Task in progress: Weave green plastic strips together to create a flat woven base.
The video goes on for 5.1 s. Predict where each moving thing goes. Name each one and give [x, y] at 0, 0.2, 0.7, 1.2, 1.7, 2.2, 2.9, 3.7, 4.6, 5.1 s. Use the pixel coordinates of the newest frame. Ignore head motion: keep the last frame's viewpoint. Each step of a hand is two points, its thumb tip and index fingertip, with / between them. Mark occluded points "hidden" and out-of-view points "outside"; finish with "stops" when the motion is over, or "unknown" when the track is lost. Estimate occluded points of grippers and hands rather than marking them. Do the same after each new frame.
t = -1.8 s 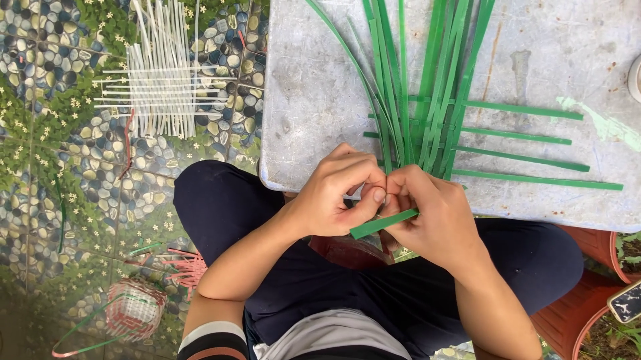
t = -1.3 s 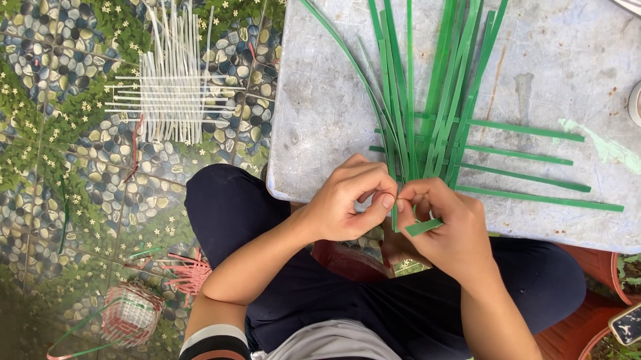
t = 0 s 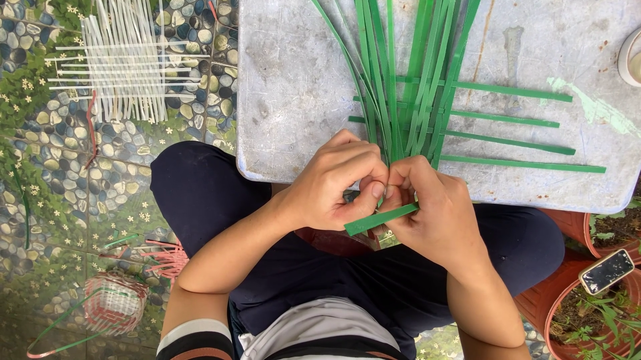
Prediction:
single green plastic strip: [409, 209] [419, 209] [440, 224] [435, 219] [440, 211] [421, 203] [421, 204] [408, 205] [404, 208] [403, 209]
right hand: [396, 179]/[397, 192] [399, 178]/[396, 186] [397, 177]/[392, 182] [402, 175]/[393, 176] [397, 179]/[393, 179] [396, 174]/[395, 184] [403, 175]/[401, 185] [395, 175]/[394, 188] stops

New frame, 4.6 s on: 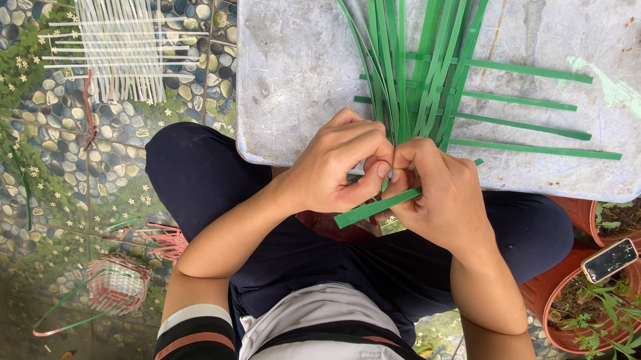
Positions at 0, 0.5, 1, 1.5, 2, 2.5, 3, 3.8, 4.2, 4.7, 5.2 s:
single green plastic strip: [411, 194] [409, 196] [410, 195] [410, 197] [411, 198] [433, 200] [454, 206] [417, 194] [420, 199] [428, 169] [409, 203]
left hand: [390, 162]/[380, 174] [390, 163]/[380, 175] [389, 164]/[379, 176] [386, 164]/[379, 176] [385, 164]/[379, 177] [376, 150]/[376, 166] [383, 156]/[384, 169] [386, 166]/[388, 176] [386, 166]/[395, 175] [349, 140]/[363, 147] [333, 164]/[347, 174]
right hand: [404, 164]/[402, 175] [404, 167]/[402, 177] [407, 166]/[403, 177] [408, 170]/[402, 179] [408, 170]/[402, 180] [406, 160]/[395, 159] [397, 160]/[392, 158] [397, 169]/[397, 175] [403, 170]/[399, 176] [414, 164]/[410, 166] [387, 202]/[416, 220]

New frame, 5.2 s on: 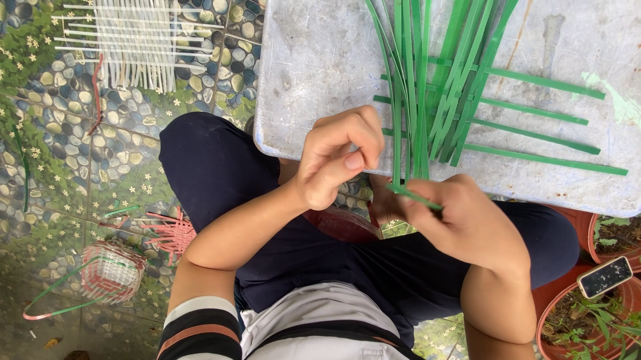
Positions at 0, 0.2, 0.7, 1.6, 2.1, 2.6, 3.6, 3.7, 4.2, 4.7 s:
single green plastic strip: [426, 202] [419, 232] [614, 165] [534, 110] [471, 138] [601, 144] [479, 181] [477, 190] [477, 182] [476, 174]
bunch of loose green plastic strips: [408, 60] [408, 60] [408, 60] [414, 60] [340, 46] [344, 43] [339, 49] stops
partly woven green strip base: [464, 83] [464, 83] [464, 83] [464, 83] [468, 82] [483, 75] stops
left hand: [364, 154]/[373, 167] [363, 172]/[368, 174] [348, 45]/[347, 76] [437, 103]/[440, 63] [359, 44]/[360, 49] [386, 68]/[355, 94] [391, 160]/[391, 184] [396, 166]/[398, 188] [421, 172]/[411, 186] [418, 172]/[410, 187]
right hand: [403, 200]/[431, 220] [395, 239]/[365, 213] [588, 120]/[560, 178] [516, 96]/[508, 63] [434, 129]/[449, 81] [577, 102]/[535, 154] [435, 173]/[427, 174] [423, 187]/[422, 181] [415, 188]/[425, 182] [416, 186]/[419, 188]

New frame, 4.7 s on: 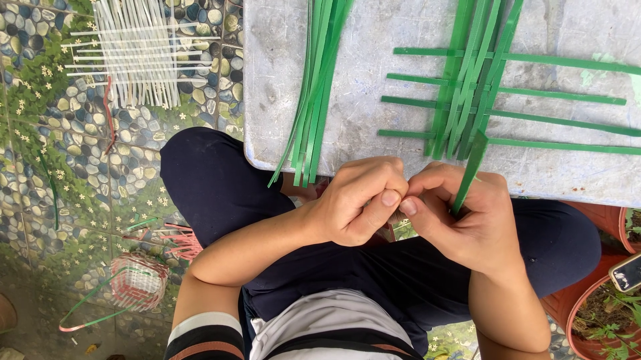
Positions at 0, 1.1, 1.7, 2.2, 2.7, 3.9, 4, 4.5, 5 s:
single green plastic strip: [466, 185] [429, 187] [466, 203] [417, 199] [422, 197] [451, 211] [458, 193] [469, 220] [409, 274]
left hand: [394, 193]/[393, 205] [403, 193]/[402, 197] [389, 195]/[393, 197] [396, 199]/[398, 202] [392, 197]/[396, 200] [389, 191]/[390, 199] [390, 193]/[388, 199] [380, 184]/[384, 196] [383, 183]/[386, 200]
right hand: [404, 200]/[407, 201] [409, 191]/[419, 195] [401, 199]/[406, 199] [403, 196]/[412, 199] [405, 194]/[415, 194] [399, 196]/[405, 196] [397, 199]/[407, 198] [394, 197]/[402, 182] [391, 194]/[381, 197]

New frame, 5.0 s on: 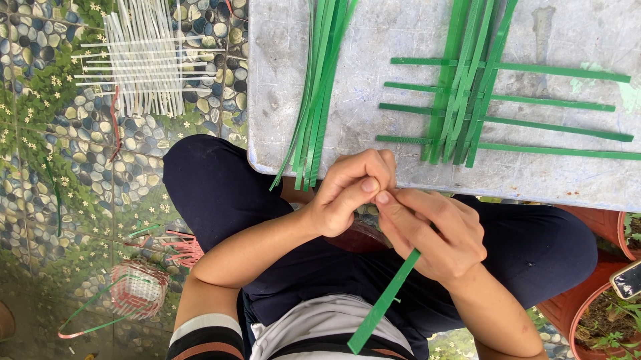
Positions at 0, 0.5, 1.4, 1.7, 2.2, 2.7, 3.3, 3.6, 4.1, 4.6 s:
single green plastic strip: [406, 270] [410, 280] [411, 277] [419, 275] [424, 273] [427, 274] [434, 270] [474, 239] [473, 217] [476, 217]
left hand: [380, 181]/[383, 199] [380, 200]/[379, 218] [379, 207]/[377, 222] [379, 208]/[380, 224] [383, 210]/[397, 222] [386, 212]/[400, 226] [385, 213]/[390, 216] [388, 199]/[397, 210] [394, 198]/[397, 207] [394, 196]/[399, 206]
right hand: [388, 193]/[378, 195] [386, 212]/[379, 217] [384, 214]/[378, 217] [384, 216]/[382, 219] [386, 216]/[389, 221] [384, 221]/[393, 224] [395, 212]/[394, 211] [402, 204]/[396, 207] [402, 198]/[402, 204] [406, 201]/[404, 207]

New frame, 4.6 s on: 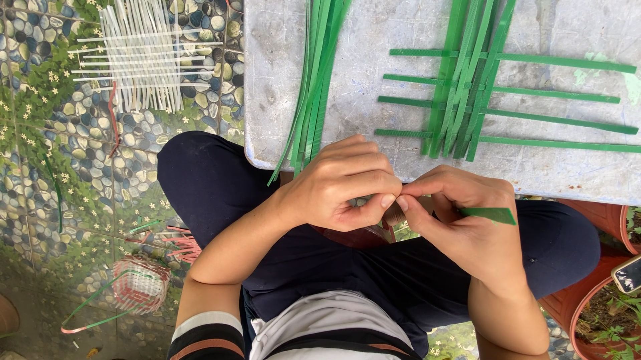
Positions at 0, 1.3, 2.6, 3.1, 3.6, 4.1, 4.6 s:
single green plastic strip: [479, 212] [469, 204] [524, 223] [519, 228] [502, 227] [493, 226] [491, 230]
left hand: [395, 191]/[400, 200] [394, 189]/[393, 200] [382, 187]/[352, 196] [395, 200]/[368, 212] [424, 232]/[427, 227] [382, 214]/[374, 220] [404, 239]/[412, 224]
right hand: [408, 195]/[405, 202] [403, 194]/[402, 201] [579, 198]/[532, 221] [485, 214]/[471, 219] [430, 230]/[456, 214] [415, 229]/[443, 222] [408, 240]/[438, 235]

